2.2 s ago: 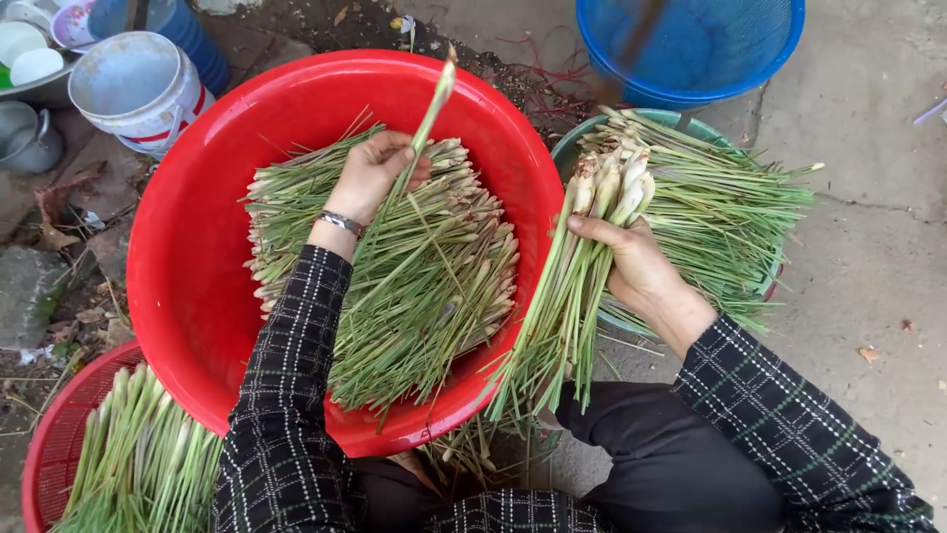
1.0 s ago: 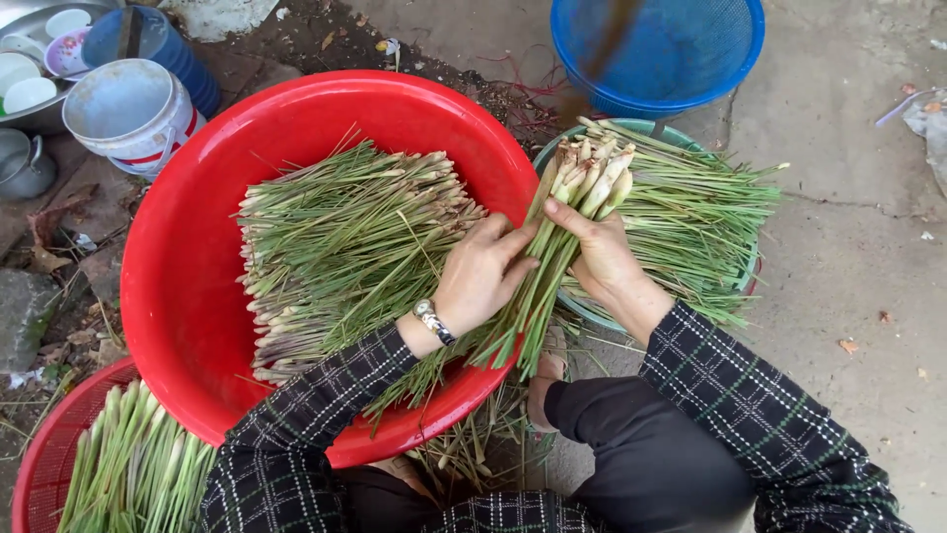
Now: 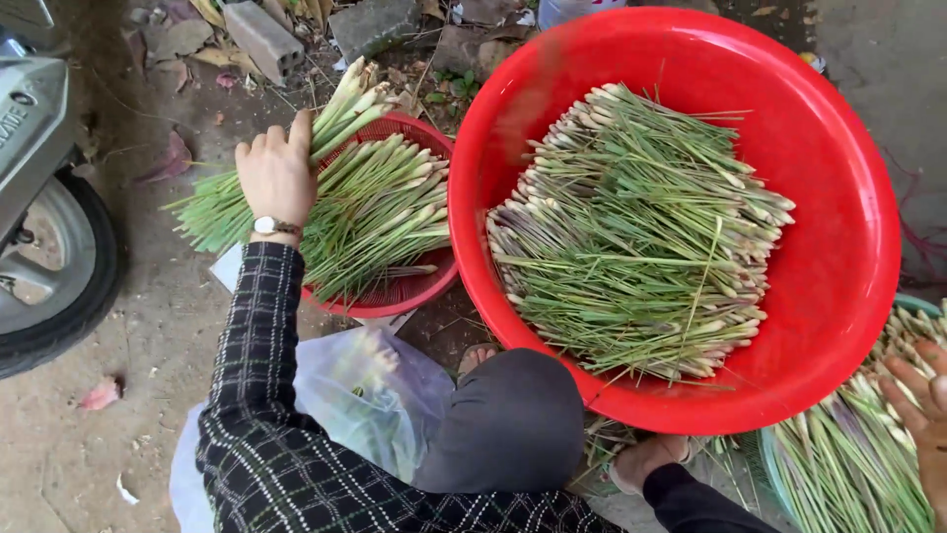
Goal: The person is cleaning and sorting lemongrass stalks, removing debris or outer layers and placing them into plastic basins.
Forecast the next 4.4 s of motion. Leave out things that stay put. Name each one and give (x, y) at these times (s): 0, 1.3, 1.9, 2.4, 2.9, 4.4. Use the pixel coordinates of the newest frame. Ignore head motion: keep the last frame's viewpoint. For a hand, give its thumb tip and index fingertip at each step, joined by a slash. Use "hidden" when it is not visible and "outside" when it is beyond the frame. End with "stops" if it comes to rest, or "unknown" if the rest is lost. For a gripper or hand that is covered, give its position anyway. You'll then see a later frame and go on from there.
small bunch of lemongrass stalks: hidden hidden hidden (816, 280) (812, 324) (802, 335)
left hand: (299, 156)/(303, 113) (700, 251)/(710, 224) (713, 246)/(715, 243) (725, 197)/(696, 206) (705, 235)/(706, 227) (718, 198)/(721, 197)
right hand: (928, 375)/(925, 341) (707, 298)/(702, 297) (754, 277)/(738, 276) (901, 292)/(894, 281) (900, 291)/(881, 283) (865, 281)/(852, 273)

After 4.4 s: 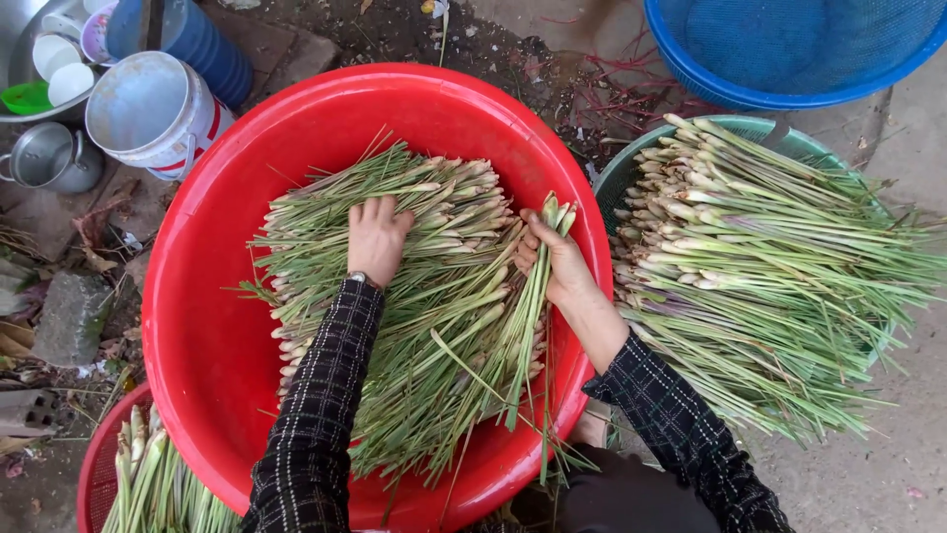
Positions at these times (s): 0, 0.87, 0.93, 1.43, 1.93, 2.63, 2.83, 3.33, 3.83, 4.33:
small bunch of lemongrass stalks: (533, 296) (526, 289) (525, 289) (497, 188) (535, 135) (575, 314) (516, 360) (605, 251) (644, 183) (678, 188)
left hand: (404, 221)/(405, 219) (505, 253)/(496, 261) (506, 241)/(489, 254) (466, 198)/(438, 179) unknown
right hand: (531, 214)/(521, 212) (510, 230)/(508, 224) (507, 233)/(507, 228) (457, 210)/(471, 195) (481, 146)/(499, 112) (495, 337)/(510, 369) (480, 395)/(460, 394) (612, 278)/(579, 241) (619, 190)/(620, 174) (644, 196)/(650, 171)

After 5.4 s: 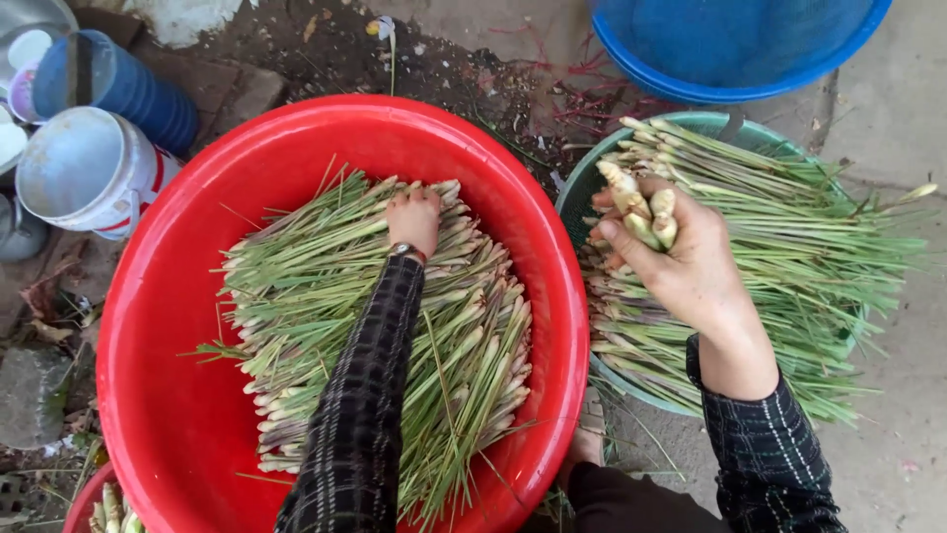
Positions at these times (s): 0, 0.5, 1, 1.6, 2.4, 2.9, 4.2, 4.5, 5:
small bunch of lemongrass stalks: (644, 212) (633, 232) (570, 259) (551, 247) (534, 266) (613, 290) (604, 269) (626, 300) outside
left hand: (434, 205)/(431, 198) (432, 163)/(455, 131) (502, 205)/(523, 177) (512, 239)/(517, 215) (510, 249)/(501, 250) (184, 241)/(212, 221) (526, 202)/(531, 164) (576, 359)/(533, 225) outside
right hand: (600, 225)/(599, 198) (595, 204)/(580, 178) (521, 238)/(522, 214) (523, 253)/(533, 236) (502, 277)/(512, 246) (588, 308)/(580, 304) (566, 237)/(561, 200) (589, 313)/(593, 269) (654, 391)/(637, 345)

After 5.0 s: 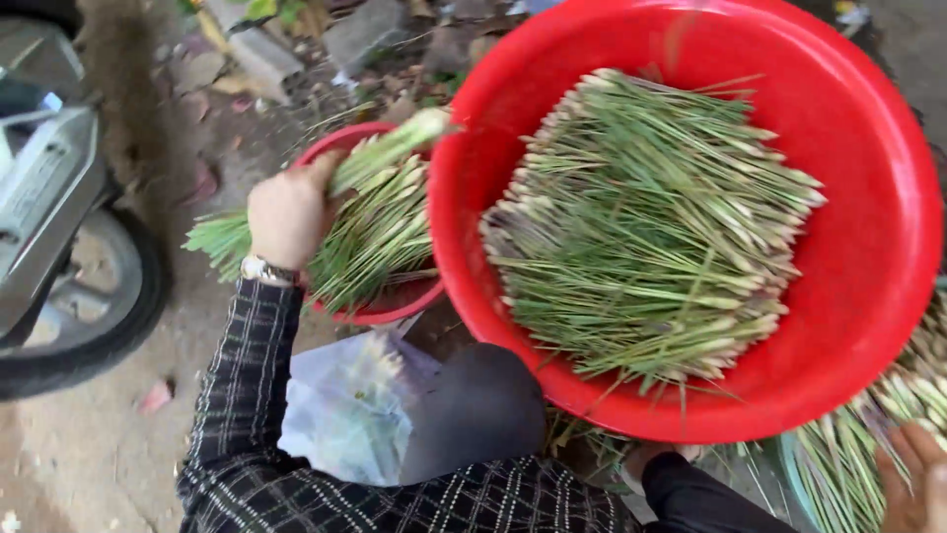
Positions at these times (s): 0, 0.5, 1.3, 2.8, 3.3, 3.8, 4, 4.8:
small bunch of lemongrass stalks: (318, 185) (330, 215) hidden hidden hidden hidden hidden hidden
thin lemongrass stalk: hidden hidden hidden (841, 532) (808, 500) (807, 494) (797, 497) hidden
left hand: (359, 195)/(351, 147) (389, 245)/(359, 203) (683, 342)/(688, 323) (668, 268)/(688, 243) (685, 371)/(742, 302) (626, 346)/(703, 289) (631, 308)/(695, 262) (668, 263)/(690, 207)
right hand: (935, 466)/(932, 429) outside (655, 416)/(677, 390) (880, 511)/(799, 486) (853, 471)/(792, 444) (858, 470)/(796, 438) (847, 469)/(788, 437) (720, 323)/(710, 318)

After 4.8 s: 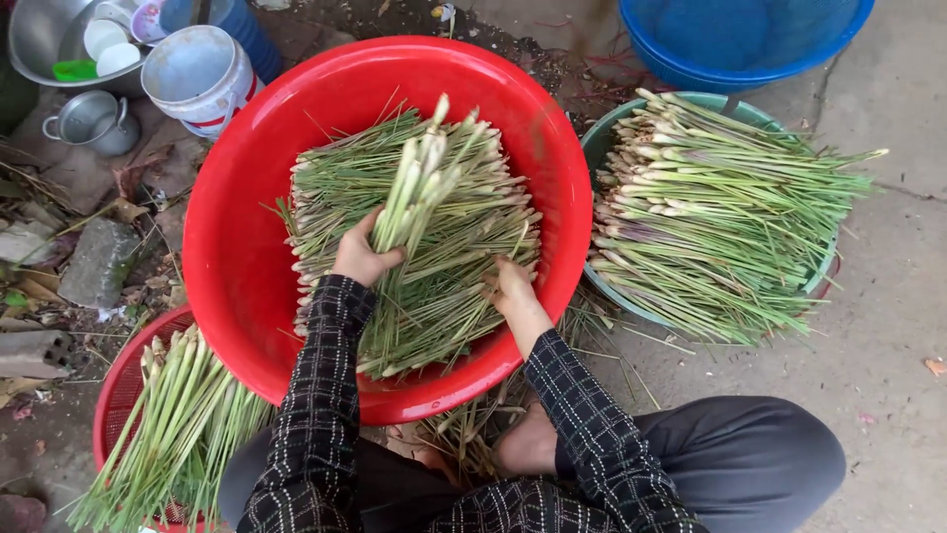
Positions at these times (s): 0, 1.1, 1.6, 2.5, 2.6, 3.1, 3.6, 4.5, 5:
large bunch of lemongrass stalks: (402, 222) (473, 266) (435, 171) (463, 237) (459, 240) (433, 236) (420, 245) (510, 279) (469, 267)
left hand: (406, 253)/(389, 206) (439, 269)/(438, 199) (475, 191)/(433, 152) (485, 300)/(409, 168) (487, 271)/(403, 167) (472, 276)/(371, 174) (430, 218)/(420, 201) (417, 323)/(421, 298) (504, 321)/(484, 281)
right hand: (498, 258)/(500, 259) (499, 181)/(466, 195) (467, 190)/(460, 200) (451, 263)/(467, 208) (452, 265)/(466, 205) (447, 288)/(452, 199) (472, 293)/(510, 262) (504, 261)/(503, 243) (495, 259)/(514, 206)

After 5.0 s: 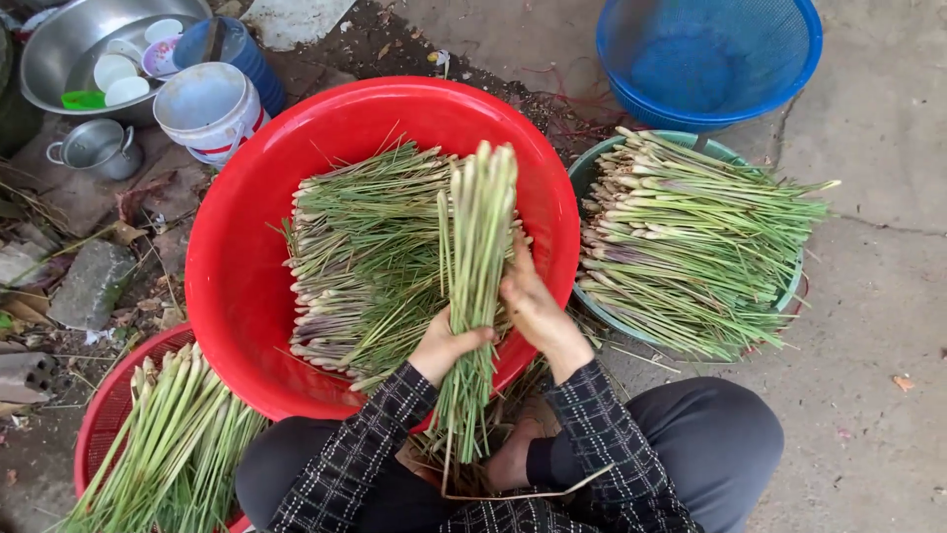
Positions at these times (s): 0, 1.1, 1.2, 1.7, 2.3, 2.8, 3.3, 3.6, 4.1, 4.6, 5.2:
large bunch of lemongrass stalks: (473, 281) (505, 343) (510, 313) (503, 323) (555, 314) (483, 285) (563, 277) (556, 279) (553, 287) (538, 298) (532, 296)
single lemongrass stalk: hidden hidden hidden (486, 286) (177, 309) hidden hidden hidden hidden hidden hidden
left hand: (506, 333)/(485, 298) (547, 227)/(528, 160) (542, 257)/(514, 191) (483, 288)/(484, 277) (183, 317)/(181, 288) (311, 318)/(282, 264) (413, 335)/(414, 302) (532, 332)/(522, 306) (506, 312)/(516, 307) (534, 250)/(540, 242) (538, 293)/(536, 263)
right hand: (502, 269)/(515, 226) (519, 293)/(507, 277) (534, 280)/(530, 262) (534, 300)/(534, 286) (580, 290)/(544, 266) (485, 250)/(484, 238) (590, 256)/(585, 249) (581, 252)/(567, 252) (569, 270)/(563, 264) (554, 266)/(544, 251) (539, 284)/(532, 269)

